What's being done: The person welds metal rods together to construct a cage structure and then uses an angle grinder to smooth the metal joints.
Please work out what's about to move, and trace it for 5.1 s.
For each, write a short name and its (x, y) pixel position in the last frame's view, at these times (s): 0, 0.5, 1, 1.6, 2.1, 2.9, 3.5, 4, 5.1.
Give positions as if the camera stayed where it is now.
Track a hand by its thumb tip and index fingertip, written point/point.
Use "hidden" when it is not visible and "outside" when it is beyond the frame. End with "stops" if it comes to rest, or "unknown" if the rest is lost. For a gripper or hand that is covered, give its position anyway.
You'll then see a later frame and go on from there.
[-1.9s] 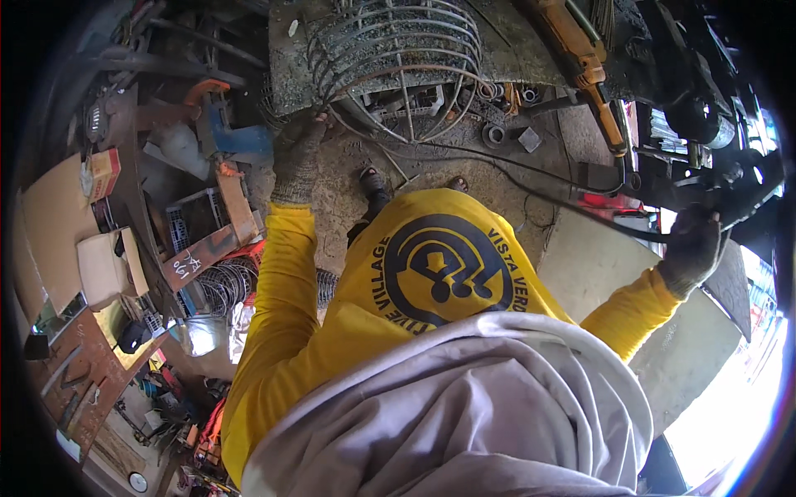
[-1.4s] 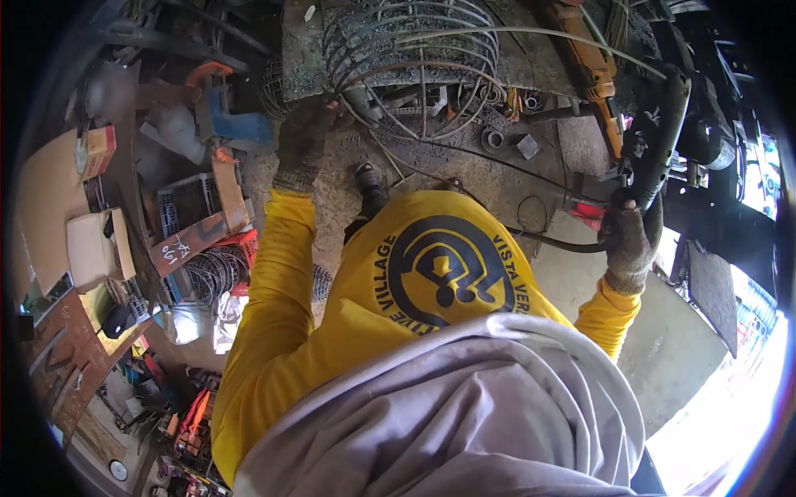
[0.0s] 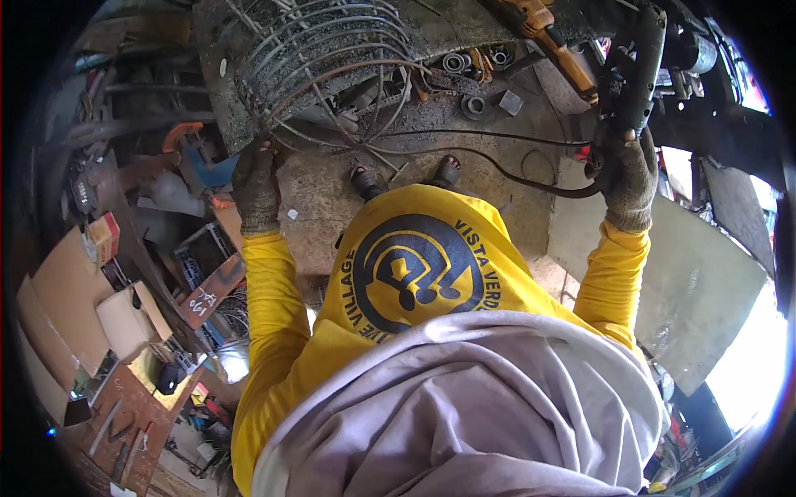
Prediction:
welding electrode holder with cable: (637, 84) (633, 93) (629, 86) (632, 73) (628, 63) (628, 69) (626, 66) (625, 66) (619, 60)

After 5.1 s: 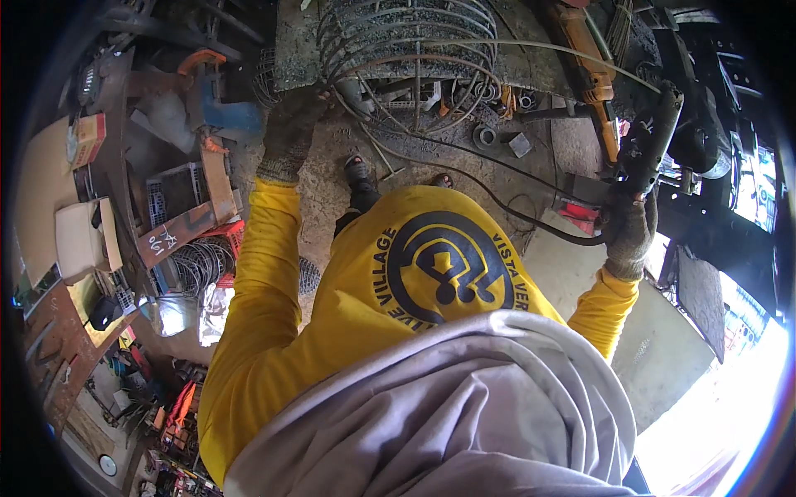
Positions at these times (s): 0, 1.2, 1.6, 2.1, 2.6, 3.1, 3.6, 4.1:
welding electrode holder with cable: (654, 148) (657, 138) (683, 134) (682, 120) (677, 111) (710, 123) (636, 82) (645, 91)
right hand: (640, 196)/(627, 176) (643, 188)/(635, 171) (668, 185)/(656, 168) (669, 173)/(657, 158) (668, 167)/(657, 152) (684, 162)/(674, 152) (619, 127)/(626, 119) (618, 132)/(633, 120)

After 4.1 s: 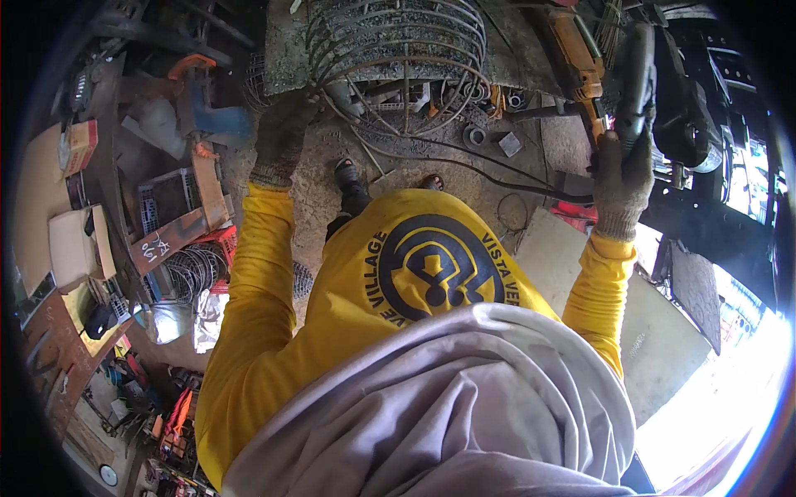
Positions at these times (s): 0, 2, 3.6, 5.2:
welding electrode holder with cable: (636, 89) (659, 134) (668, 134) (666, 124)
right hand: (608, 130)/(624, 118) (637, 184)/(627, 167) (650, 181)/(638, 163) (629, 179)/(643, 161)

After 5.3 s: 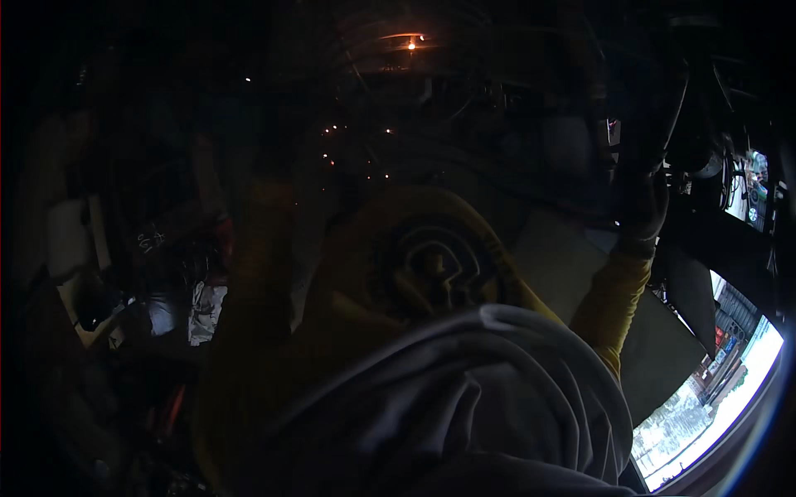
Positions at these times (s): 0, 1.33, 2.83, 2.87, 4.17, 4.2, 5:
round metal rod cage: (404, 52) (403, 54) (402, 54) (400, 54) (417, 52) (417, 52) (423, 57)
welding electrode holder with cable: (667, 124) (677, 113) (668, 106) (667, 105) (686, 121) (684, 119) (664, 110)
left hand: (316, 96)/(318, 82) (315, 96)/(316, 85) (318, 99)/(316, 90) (319, 97)/(317, 88) (334, 92)/(335, 78) stops
right hand: (629, 175)/(644, 157) (654, 161)/(648, 144) (635, 159)/(646, 148) (634, 160)/(647, 147) (644, 166)/(648, 152) (643, 166)/(647, 151) (656, 157)/(644, 139)

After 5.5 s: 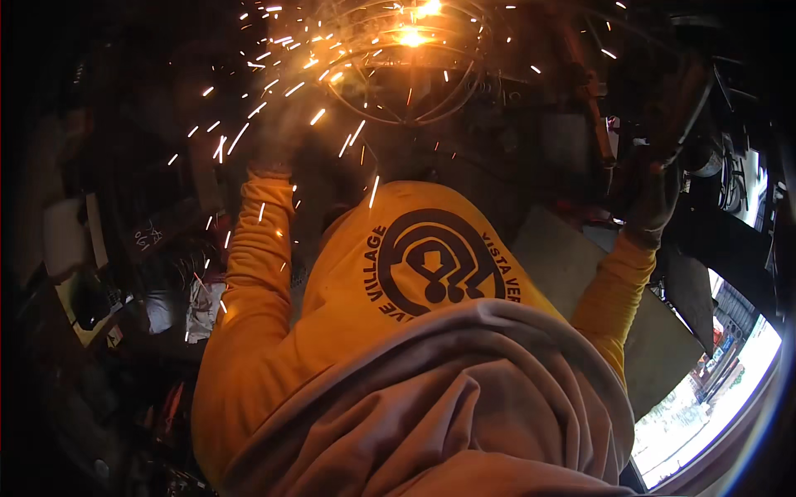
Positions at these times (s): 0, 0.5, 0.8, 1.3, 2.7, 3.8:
round metal rod cage: (402, 52) (398, 49) (383, 44) (378, 44) (393, 46) (412, 53)
welding electrode holder with cable: (682, 114) (727, 185) (731, 202) (731, 256) (702, 184) (677, 170)
left hand: (311, 93)/(308, 84) (304, 95)/(301, 89) (300, 91)/(303, 76) (289, 91)/(292, 80) (304, 87)/(307, 77) (318, 83)/(358, 79)
right hand: (659, 162)/(648, 140) (706, 190)/(714, 179) (714, 186)/(711, 188) (719, 235)/(712, 233) (690, 171)/(693, 186) (515, 79)/(468, 81)

